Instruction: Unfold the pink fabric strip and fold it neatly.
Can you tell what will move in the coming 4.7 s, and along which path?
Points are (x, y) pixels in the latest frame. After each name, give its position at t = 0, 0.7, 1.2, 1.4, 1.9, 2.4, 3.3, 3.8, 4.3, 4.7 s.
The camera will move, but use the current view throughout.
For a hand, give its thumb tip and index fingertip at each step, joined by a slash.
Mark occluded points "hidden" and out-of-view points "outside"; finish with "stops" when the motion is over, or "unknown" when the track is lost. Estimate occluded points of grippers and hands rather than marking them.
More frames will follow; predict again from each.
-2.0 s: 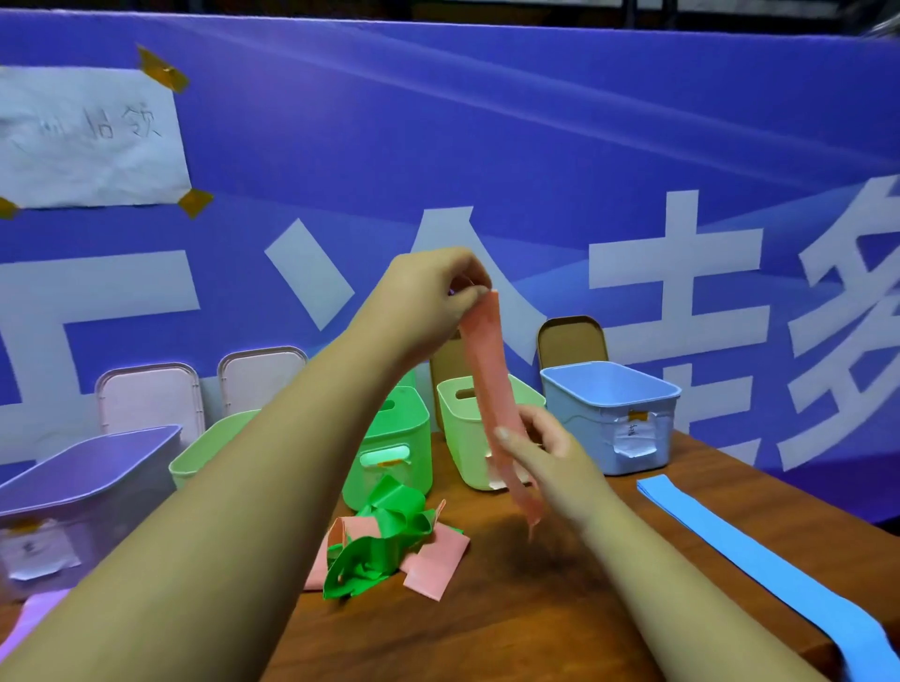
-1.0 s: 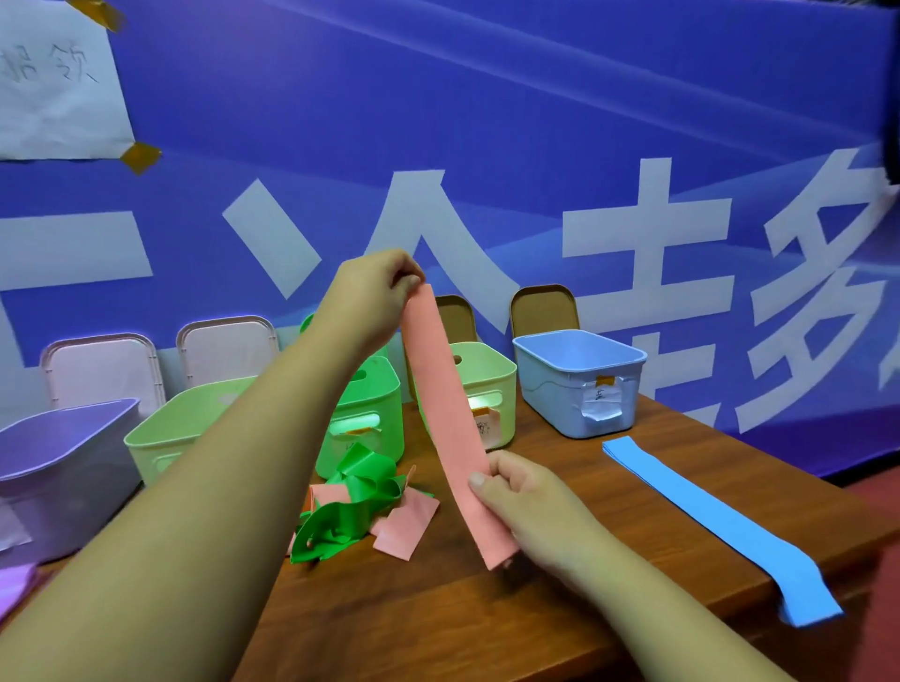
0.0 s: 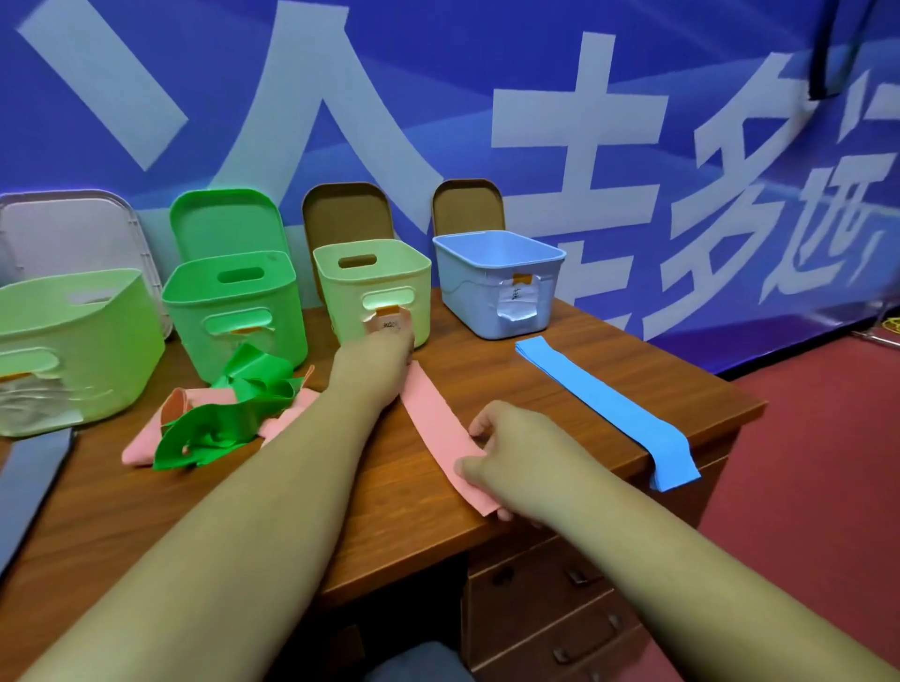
pink fabric strip: (443, 433) (412, 476) stops
pink fabric strip: (291, 413) (292, 429) (290, 423) (282, 419) (272, 411) (277, 424) (281, 426) (275, 427) (267, 405) (273, 394)
left hand: (397, 353)/(403, 343) (322, 375)/(313, 367) (309, 397)/(310, 406) (302, 379)/(311, 396) (292, 367)/(307, 363) (278, 397)/(310, 374) (305, 390)/(322, 384) (304, 386)/(319, 382) (276, 349)/(284, 343) (286, 334)/(293, 319)
right hand: (463, 456)/(469, 432) (365, 419)/(377, 434) (332, 406)/(333, 412) (322, 407)/(318, 420) (313, 401)/(308, 407) (302, 391)/(318, 395) (312, 399)/(314, 403) (316, 389)/(308, 394) (337, 388)/(328, 407) (313, 396)/(307, 380)

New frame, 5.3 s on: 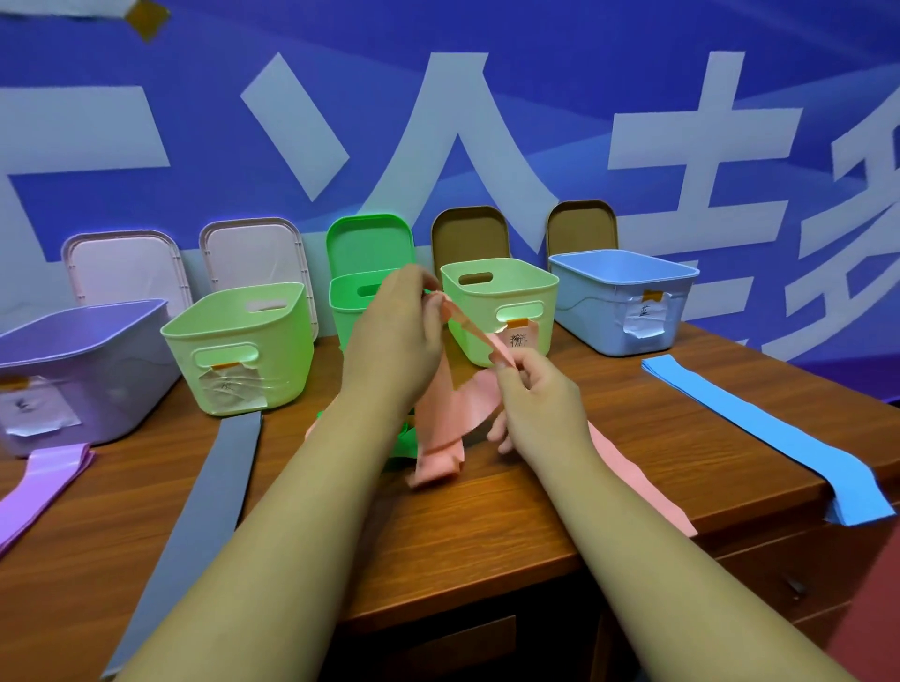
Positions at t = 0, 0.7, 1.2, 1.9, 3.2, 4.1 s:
pink fabric strip: (447, 405) (485, 417) (487, 466) (485, 453) (510, 283) (462, 281)
left hand: (437, 292)/(434, 287) (480, 373)/(461, 378) (501, 425)/(493, 388) (494, 397)/(500, 392) (482, 108)/(490, 95) (417, 128)/(417, 121)
right hand: (505, 358)/(490, 366) (536, 356)/(525, 342) (531, 363)/(519, 350) (525, 366)/(515, 360) (528, 280)/(503, 299) (524, 397)/(499, 386)

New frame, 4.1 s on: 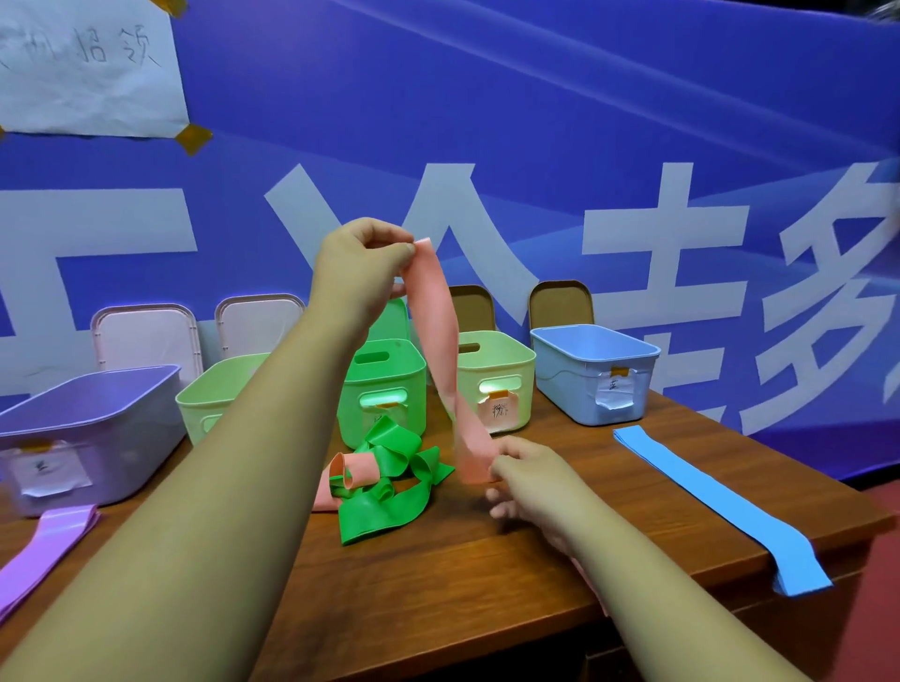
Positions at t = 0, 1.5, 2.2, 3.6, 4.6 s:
pink fabric strip: (443, 366) (390, 350) (393, 365) (506, 436) (565, 519)
left hand: (408, 247)/(408, 241) (387, 229)/(389, 221) (360, 240)/(363, 225) (450, 320)/(458, 312) (502, 434)/(508, 435)
right hand: (498, 468)/(476, 458) (421, 468)/(421, 433) (429, 469)/(426, 472) (539, 464)/(528, 478) (587, 534)/(599, 528)

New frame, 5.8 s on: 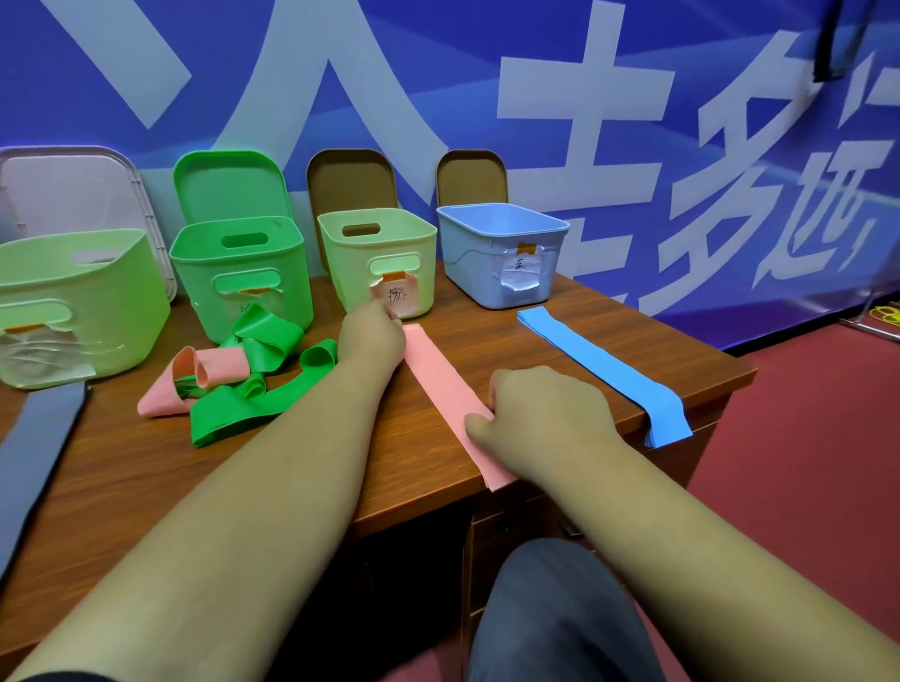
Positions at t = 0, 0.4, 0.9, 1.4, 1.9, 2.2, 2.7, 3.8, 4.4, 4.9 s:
pink fabric strip: (190, 375) (190, 375) (188, 373) (127, 223) (272, 343) (294, 337) (296, 342) (221, 310) (270, 419) (283, 407)
green fabric strip: (260, 404) (260, 404) (260, 404) (197, 417) (176, 408) stops
left hand: (390, 321)/(391, 322) (345, 286)/(348, 299) (169, 353)/(172, 351) (124, 146)/(129, 168) (286, 309)/(287, 319) (300, 332)/(297, 336) (301, 350)/(299, 344) (90, 221)/(107, 219) (227, 372)/(247, 378) (285, 345)/(298, 331)
right hand: (471, 410)/(496, 407) (390, 367)/(398, 383) (264, 378)/(266, 394) (245, 365)/(239, 400) (310, 334)/(293, 330) (316, 323)/(293, 342) (310, 339)/(293, 349) (354, 346)/(344, 352) (362, 353)/(353, 338) (359, 351)/(349, 332)

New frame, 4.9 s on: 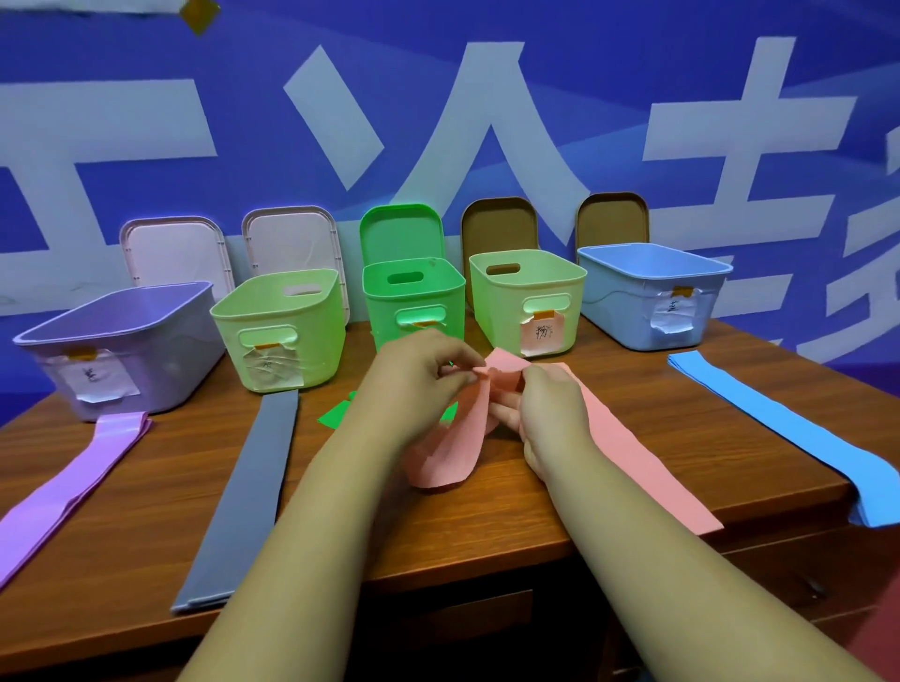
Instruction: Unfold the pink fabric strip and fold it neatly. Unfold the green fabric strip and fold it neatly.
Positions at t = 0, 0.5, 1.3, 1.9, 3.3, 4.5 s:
pink fabric strip: (461, 429) (470, 342) (540, 283) (595, 349) (600, 435) (615, 440)
left hand: (471, 375)/(484, 363) (468, 225)/(478, 219) (531, 122)/(544, 113) (548, 230)/(554, 223) (553, 355)/(556, 347) (561, 345)/(561, 345)
right hand: (522, 384)/(512, 365) (515, 328)/(488, 354) (554, 290)/(537, 306) (631, 369)/(632, 404) (640, 449)/(643, 435) (617, 434)/(640, 427)

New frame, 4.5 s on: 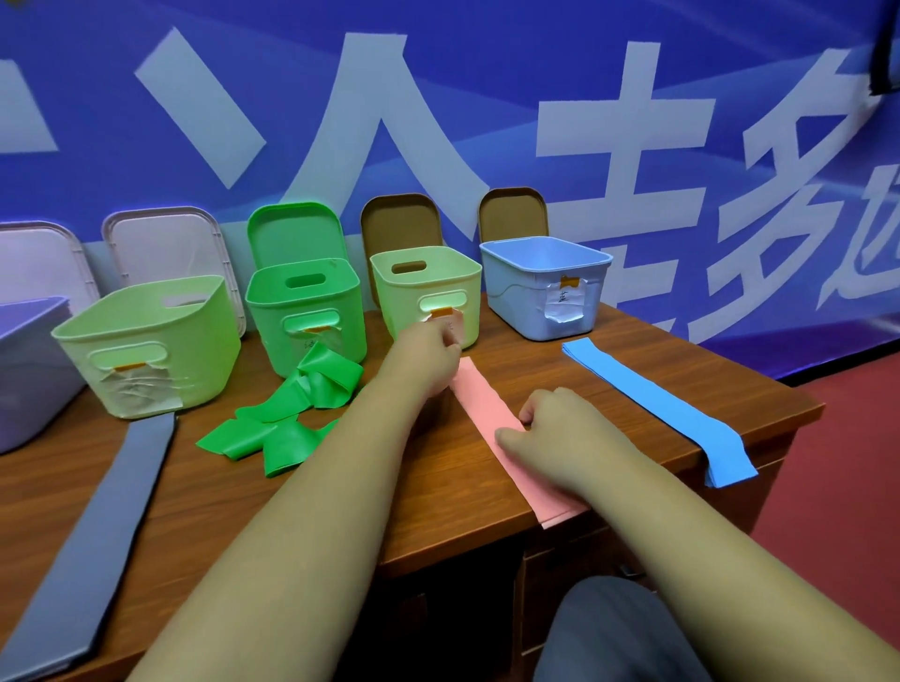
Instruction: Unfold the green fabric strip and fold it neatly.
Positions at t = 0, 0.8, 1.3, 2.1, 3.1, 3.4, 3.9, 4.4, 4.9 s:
green fabric strip: (295, 444) (313, 444) (317, 439) (315, 431) (320, 432) (317, 431) stops
crumpled bunch of green fabric strips: (302, 389) (303, 388) (295, 395) (139, 429) (170, 429) (108, 414) stops
left hand: (452, 343)/(454, 342) (265, 432)/(262, 389) (269, 415)/(274, 393) (62, 410)/(96, 383) (132, 370)/(137, 355) (286, 355)/(283, 367) (285, 370)/(297, 353) (290, 383)/(297, 367) (286, 393)/(304, 377)
right hand: (499, 428)/(524, 419) (341, 403)/(367, 370) (348, 378)/(342, 363) (335, 379)/(326, 357) (324, 355)/(322, 385) (320, 360)/(309, 358) (298, 370)/(306, 373) (280, 389)/(299, 400) (293, 393)/(296, 402)

